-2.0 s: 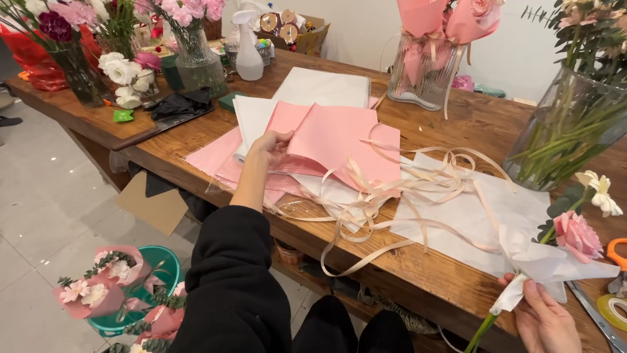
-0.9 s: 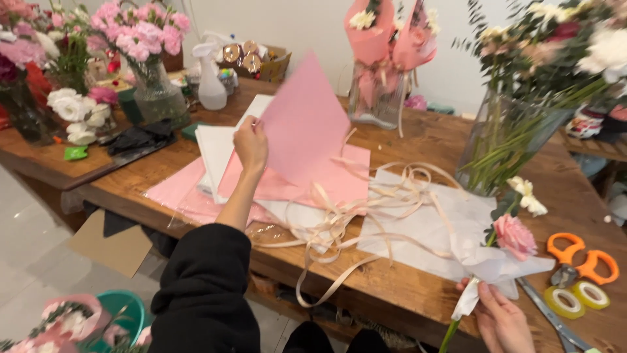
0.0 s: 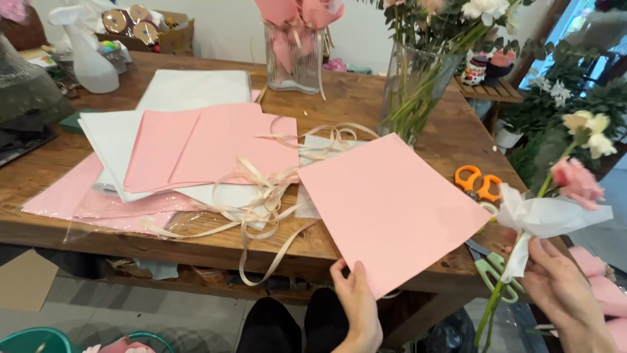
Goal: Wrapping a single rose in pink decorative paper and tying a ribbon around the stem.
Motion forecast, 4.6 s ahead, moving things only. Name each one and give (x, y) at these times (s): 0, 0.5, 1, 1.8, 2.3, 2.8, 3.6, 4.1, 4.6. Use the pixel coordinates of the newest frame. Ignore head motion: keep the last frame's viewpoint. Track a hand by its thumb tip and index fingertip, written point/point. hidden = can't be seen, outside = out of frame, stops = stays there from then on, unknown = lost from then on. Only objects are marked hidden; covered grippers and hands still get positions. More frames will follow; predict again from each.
pink wrapping paper sheet: (390, 211) (393, 233) (386, 233) (396, 238) (413, 244) (422, 239) (420, 240) (417, 240) (382, 239)
rose and daisy bunch in white tissue: (558, 201) (596, 193) (446, 188) (389, 209) (393, 210) (394, 206) (390, 200) (379, 202) (380, 202)
left hand: (357, 264)/(351, 261) (338, 261)/(340, 242) (354, 268)/(354, 267) (345, 255)/(335, 263) (363, 238)/(358, 245) (381, 237)/(378, 249) (404, 236)/(407, 229) (423, 249)/(403, 235) (400, 245)/(391, 233)
right hand: (532, 240)/(521, 222) (576, 236)/(569, 234) (447, 225)/(450, 216) (398, 242)/(401, 240) (398, 246)/(404, 243) (388, 242)/(396, 242) (445, 257)/(442, 251) (437, 258)/(444, 268) (430, 248)/(439, 255)

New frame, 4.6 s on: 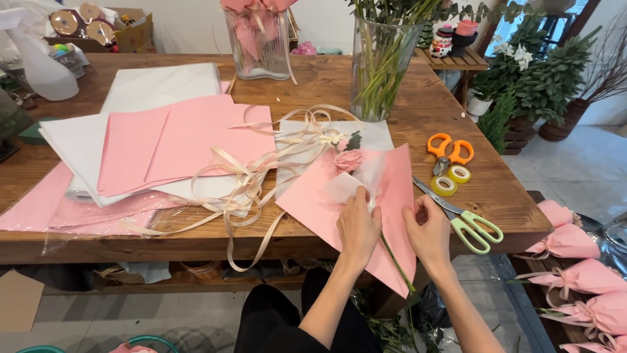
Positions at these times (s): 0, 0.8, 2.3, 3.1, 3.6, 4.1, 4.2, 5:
pink wrapping paper sheet: (361, 208) (348, 204) (358, 198) (358, 197) (373, 194) (377, 199) (377, 199) (374, 193)
rose and daisy bunch in white tissue: (353, 172) (354, 170) (356, 169) (356, 169) (367, 155) (376, 152) (375, 152) (365, 151)
left hand: (377, 211)/(368, 201) (374, 210)/(374, 212) (383, 144)/(376, 146) (309, 188)/(290, 173) (361, 161)/(356, 143) (380, 153)/(375, 141) (393, 143)/(373, 131) (386, 189)/(347, 163)
right hand: (406, 211)/(414, 216) (365, 209)/(360, 185) (386, 222)/(381, 187) (385, 218)/(370, 187) (379, 222)/(370, 194) (372, 215)/(370, 219) (376, 213)/(373, 216) (390, 200)/(394, 178)

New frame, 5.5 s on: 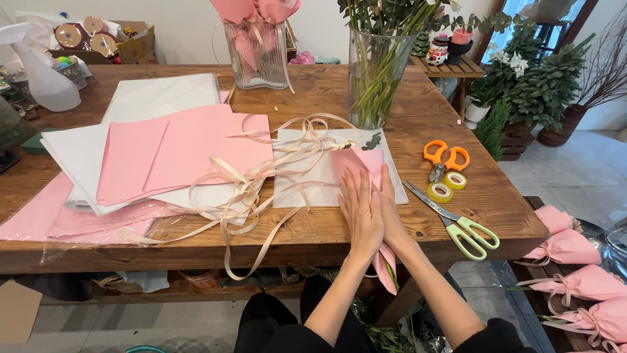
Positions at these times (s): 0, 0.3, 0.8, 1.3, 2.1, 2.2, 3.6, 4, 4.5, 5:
pink wrapping paper sheet: (364, 196) (365, 195) (363, 194) (363, 194) (364, 193) (365, 193) (408, 185) (413, 188) (410, 186) (353, 167)
rose and daisy bunch in white tissue: (358, 157) (356, 156) (354, 152) (354, 149) (357, 154) (356, 154) (411, 155) (408, 146) (407, 156) (328, 127)
left hand: (375, 195)/(364, 168) (384, 194)/(372, 173) (342, 154)/(332, 136) (344, 146)/(340, 157) (369, 194)/(359, 172) (372, 195)/(361, 173) (388, 235)/(378, 191) (405, 249)/(408, 201) (412, 254)/(417, 217) (383, 198)/(385, 191)
right hand: (364, 198)/(367, 170) (367, 192)/(367, 170) (363, 196)/(362, 188) (367, 194)/(363, 196) (376, 186)/(379, 170) (388, 184)/(389, 172) (388, 233)/(397, 207) (398, 217)/(400, 204) (396, 230)/(407, 193) (367, 239)/(380, 223)

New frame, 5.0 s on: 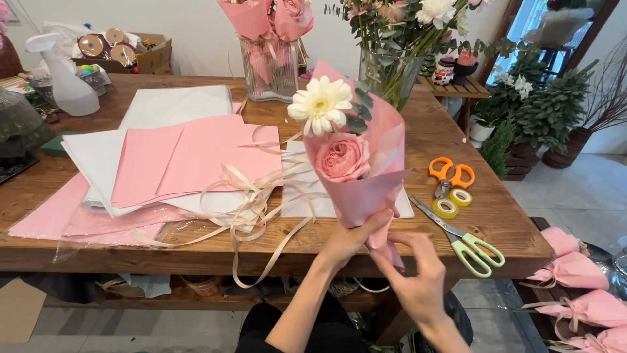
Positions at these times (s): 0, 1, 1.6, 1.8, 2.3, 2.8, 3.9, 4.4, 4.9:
pink wrapping paper sheet: (362, 181) (377, 196) (367, 193) (371, 195) (331, 168) (316, 170) (343, 186) (355, 194) (367, 200)
rose and daisy bunch in white tissue: (340, 142) (354, 172) (366, 159) (371, 162) (299, 129) (282, 132) (338, 155) (340, 165) (360, 175)
left hand: (391, 213)/(393, 206) (405, 232)/(396, 242) (377, 241)/(352, 248) (377, 238)/(356, 253) (366, 199)/(362, 194) (356, 187)/(350, 198) (368, 239)/(355, 251) (379, 251)/(352, 269) (365, 240)/(355, 250)
right hand: (374, 253)/(387, 238) (386, 224)/(421, 159) (396, 235)/(393, 224) (394, 238)/(389, 239) (418, 221)/(410, 229) (373, 259)/(370, 250) (362, 296)/(371, 307) (366, 232)/(364, 206) (380, 233)/(372, 212)

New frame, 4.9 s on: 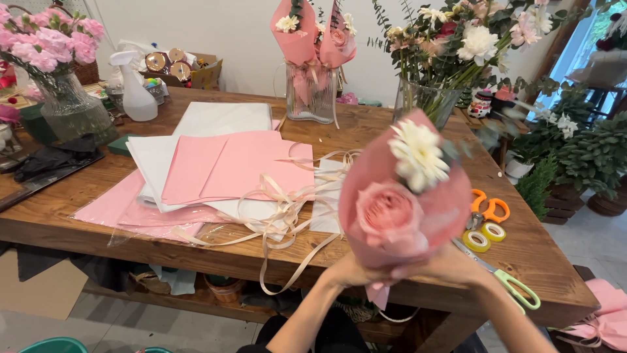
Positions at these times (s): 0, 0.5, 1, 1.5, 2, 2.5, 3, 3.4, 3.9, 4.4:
pink wrapping paper sheet: (402, 221) (399, 201) (401, 204) (382, 204) (395, 207) (408, 211) (409, 203) (385, 197) (381, 199) (387, 198)
rose and daisy bunch in white tissue: (397, 196) (399, 178) (400, 177) (372, 175) (397, 180) (399, 181) (411, 171) (378, 152) (375, 156) (386, 159)
left hand: (397, 259)/(386, 268) (399, 248)/(383, 255) (389, 251)/(382, 249) (400, 256)/(383, 261) (409, 257)/(396, 266) (408, 266)/(399, 249) (407, 259)/(406, 253) (404, 236)/(386, 257) (404, 240)/(389, 258) (406, 252)/(391, 263)
right hand: (412, 254)/(405, 233) (413, 253)/(410, 238) (407, 252)/(418, 268) (515, 153)/(499, 158) (418, 173)/(412, 159) (379, 279)/(375, 232) (371, 239)/(381, 240) (391, 240)/(380, 241) (400, 232)/(401, 226) (404, 228)/(400, 244)

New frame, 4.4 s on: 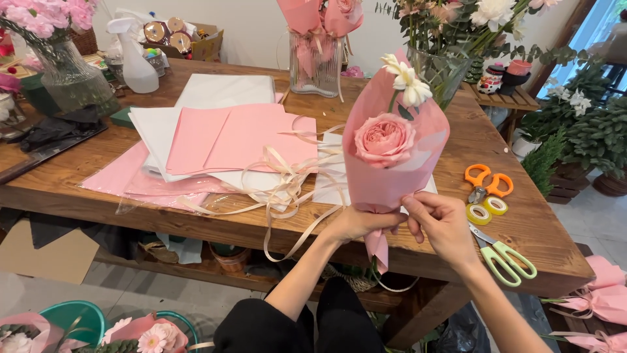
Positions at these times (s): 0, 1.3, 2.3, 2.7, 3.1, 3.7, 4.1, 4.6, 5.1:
pink wrapping paper sheet: (390, 167) (431, 243) (334, 182) (371, 174) (378, 205) (386, 213) (386, 210) (401, 216) (400, 215)
rose and daisy bunch in white tissue: (390, 127) (448, 229) (319, 143) (359, 137) (367, 173) (380, 179) (379, 176) (400, 181) (393, 180)
yellow tape roll: (478, 214) hidden (478, 212) (461, 218) (444, 256) (449, 267) (454, 261) (445, 267) (440, 273)
left hand: (407, 220)/(392, 231) (394, 287)/(375, 285) (377, 214)/(364, 244) (413, 204)/(429, 198) (437, 233)/(432, 263) (427, 244)/(416, 279) (426, 246)/(435, 256) (446, 245)/(431, 277) (438, 244)/(422, 277)
right hand: (406, 197)/(401, 213) (504, 158)/(457, 153) (465, 219)/(472, 214) (467, 232)/(462, 219) (462, 269)/(454, 247) (470, 268)/(463, 259) (469, 269)/(457, 259) (455, 276)/(449, 266) (455, 271)/(441, 269)

